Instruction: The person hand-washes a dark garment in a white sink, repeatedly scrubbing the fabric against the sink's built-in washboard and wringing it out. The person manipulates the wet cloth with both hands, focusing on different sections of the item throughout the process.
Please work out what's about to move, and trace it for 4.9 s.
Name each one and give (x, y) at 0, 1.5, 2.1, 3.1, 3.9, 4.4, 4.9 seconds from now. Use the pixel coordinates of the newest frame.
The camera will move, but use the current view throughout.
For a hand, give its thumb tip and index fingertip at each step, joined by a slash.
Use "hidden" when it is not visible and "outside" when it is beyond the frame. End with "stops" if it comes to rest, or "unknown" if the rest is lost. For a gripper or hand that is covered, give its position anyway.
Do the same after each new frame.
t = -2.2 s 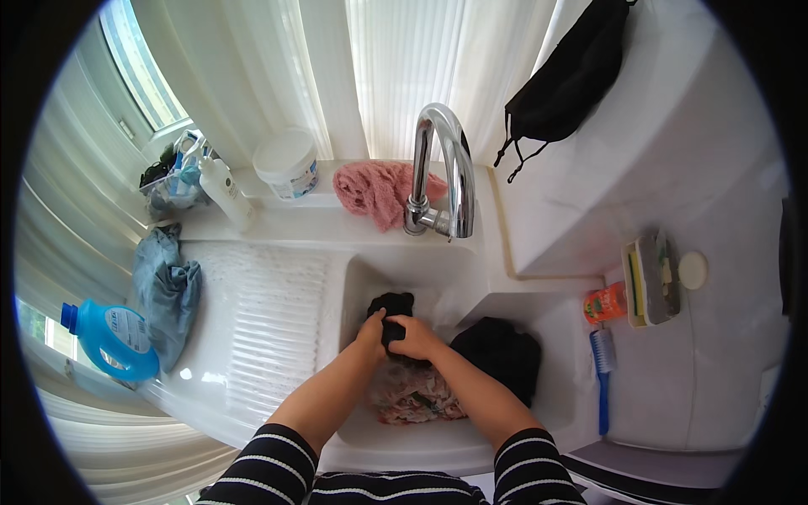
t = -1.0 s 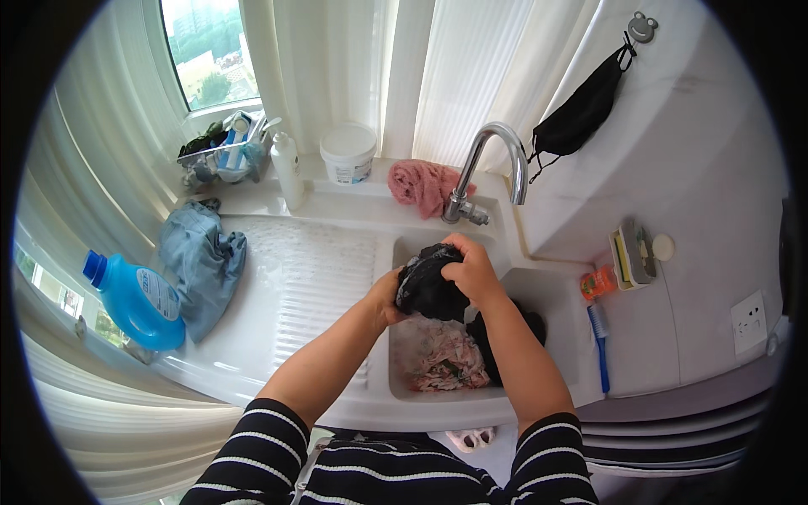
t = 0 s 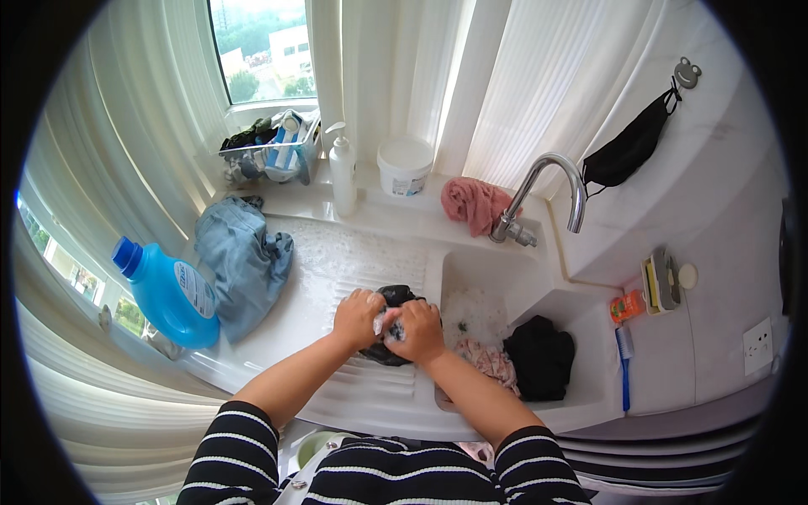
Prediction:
wet black garment: (391, 324) (392, 314) (392, 301) (394, 300) (390, 345) stops
left hand: (395, 312)/(378, 305) (392, 298)/(379, 290) (397, 280)/(373, 272) (388, 271)/(377, 276) (387, 352)/(375, 343) (392, 347)/(374, 351) (391, 345)/(376, 331)
right hand: (386, 335)/(395, 308) (384, 314)/(397, 294) (399, 301)/(413, 274) (395, 287)/(409, 272) (382, 373)/(385, 350) (389, 360)/(402, 358) (385, 370)/(389, 337)

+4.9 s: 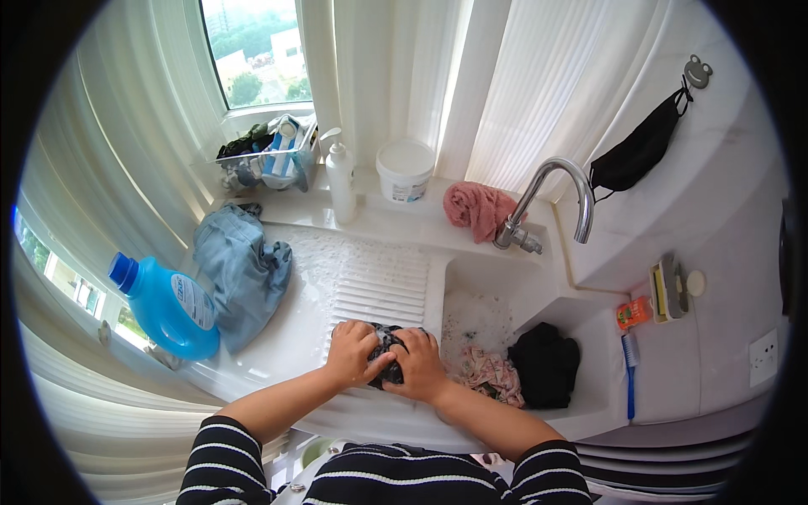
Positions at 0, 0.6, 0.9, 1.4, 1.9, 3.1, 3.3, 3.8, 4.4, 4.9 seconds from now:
wet black garment: (386, 353) (389, 333) (386, 319) (390, 318) (382, 313) (386, 342) (384, 337) (384, 347) (383, 323) (384, 337)
left hand: (391, 356)/(375, 341) (386, 318)/(373, 316) (391, 307)/(371, 300) (384, 307)/(363, 289) (382, 297)/(371, 291) (387, 347)/(375, 332) (384, 305)/(377, 306) (387, 315)/(384, 311) (383, 301)/(374, 296) (384, 307)/(376, 314)
right hand: (385, 381)/(388, 348) (392, 349)/(395, 317) (383, 343)/(394, 309) (386, 333)/(407, 304) (380, 335)/(384, 301) (377, 368)/(390, 330) (375, 334)/(387, 319) (380, 345)/(389, 320) (373, 331)/(378, 316) (379, 342)/(387, 330)

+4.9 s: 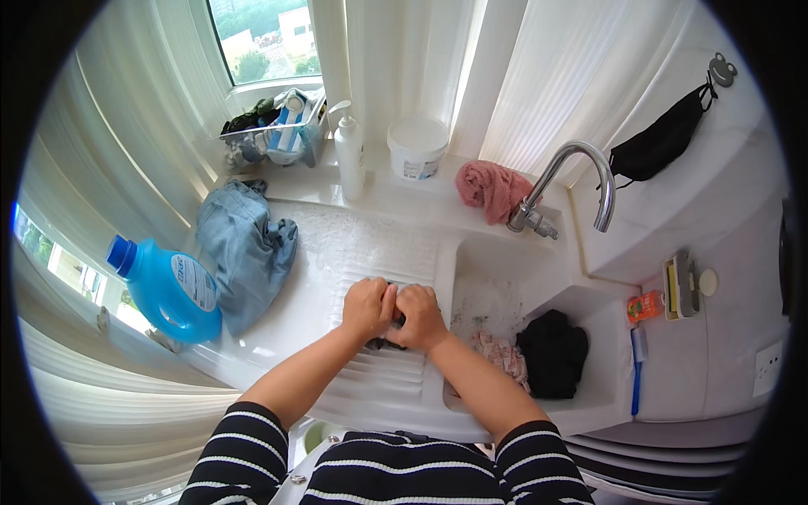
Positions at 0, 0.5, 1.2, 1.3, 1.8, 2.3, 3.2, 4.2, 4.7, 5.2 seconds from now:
wet black garment: (391, 319) (388, 333) (393, 317) (392, 311) (476, 305) (471, 302) (479, 297) (433, 288) (406, 317) (394, 322)
left hand: (393, 288)/(384, 295) (396, 332)/(382, 328) (399, 296)/(385, 299) (395, 286)/(383, 294) (460, 274)/(451, 283) (468, 328)/(468, 302) (472, 295)/(455, 273) (416, 264)/(425, 275) (393, 309)/(383, 312) (383, 310)/(375, 289)
right hand: (386, 324)/(395, 312) (380, 355)/(390, 331) (394, 327)/(397, 305) (393, 318)/(397, 298) (508, 289)/(508, 289) (461, 332)/(470, 302) (483, 322)/(494, 292) (458, 296)/(455, 262) (390, 348)/(392, 320) (384, 332)/(396, 288)

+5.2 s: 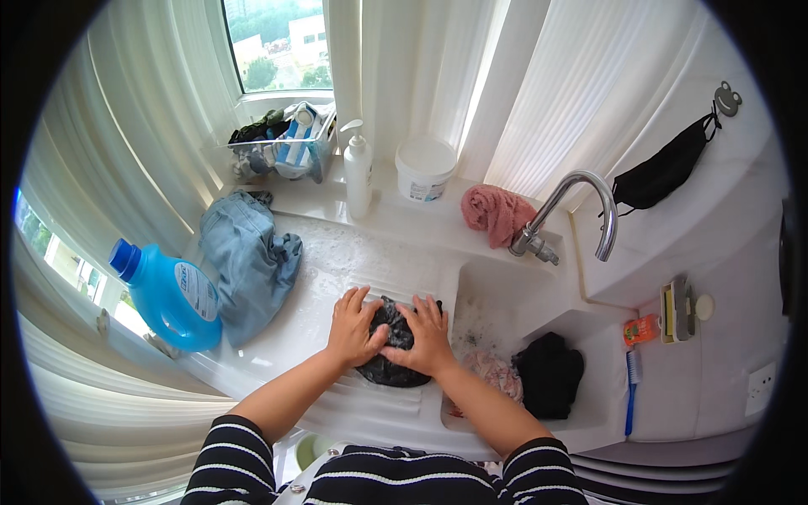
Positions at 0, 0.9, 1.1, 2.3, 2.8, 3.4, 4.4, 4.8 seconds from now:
wet black garment: (395, 341) (393, 352) (388, 333) (397, 308) (390, 322) (403, 322) (399, 321) (397, 300)
left hand: (384, 329)/(378, 308) (398, 354)/(387, 328) (399, 321)/(388, 306) (398, 294)/(385, 278) (395, 299)/(382, 296) (407, 309)/(392, 305) (393, 296)/(383, 299) (396, 271)/(383, 280)
right hand: (385, 350)/(398, 307) (397, 369)/(403, 325) (398, 346)/(405, 315) (398, 323)/(417, 293) (392, 340)/(403, 321) (398, 318)/(416, 309) (394, 332)/(397, 300) (387, 320)/(396, 289)

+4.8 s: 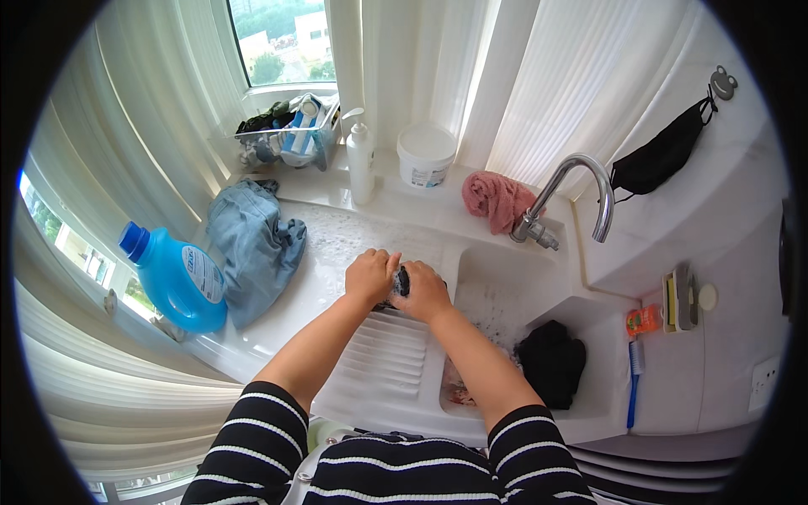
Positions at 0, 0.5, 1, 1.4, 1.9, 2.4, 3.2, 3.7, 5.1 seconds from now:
wet black garment: (399, 287) (402, 297) (396, 309) (391, 329) (400, 338) (398, 344) (400, 307) (400, 296) (394, 357)
left hand: (398, 258)/(386, 267) (401, 275)/(386, 267) (399, 271)/(389, 269) (398, 326)/(387, 327) (406, 350)/(392, 341) (398, 349)/(390, 342) (396, 277)/(383, 270) (401, 277)/(383, 277) (393, 378)/(380, 358)
right hand: (389, 306)/(398, 276) (395, 319)/(403, 288) (389, 310)/(400, 290) (389, 360)/(398, 326) (394, 370)/(393, 350) (397, 367)/(399, 347) (395, 294)/(410, 269) (402, 299)/(411, 285) (391, 386)/(396, 369)

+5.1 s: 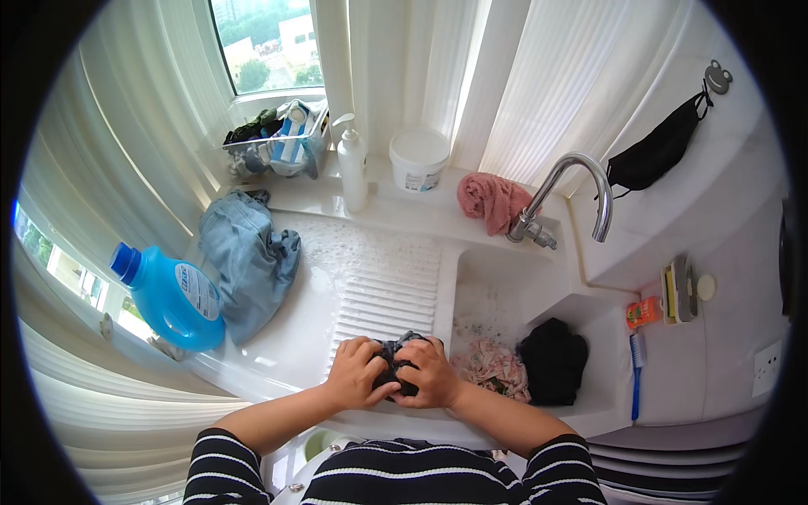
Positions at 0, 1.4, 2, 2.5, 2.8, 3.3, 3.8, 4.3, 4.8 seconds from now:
wet black garment: (398, 364) (376, 296) (376, 303) (376, 299) (378, 305) (381, 337) (390, 335) stops
left hand: (398, 384)/(384, 365) (346, 231)/(313, 218) (387, 256)/(389, 255) (332, 231)/(300, 221) (399, 260)/(390, 246) (396, 344)/(390, 312) (393, 339)/(381, 313) (399, 361)/(377, 362) (372, 327)/(359, 316)
right hand: (396, 393)/(400, 375) (383, 316)/(396, 299) (382, 322)/(395, 303) (380, 324)/(393, 304) (380, 325)/(394, 304) (391, 367)/(398, 333) (394, 375)/(393, 353) (389, 371)/(397, 360) (416, 352)/(442, 312)

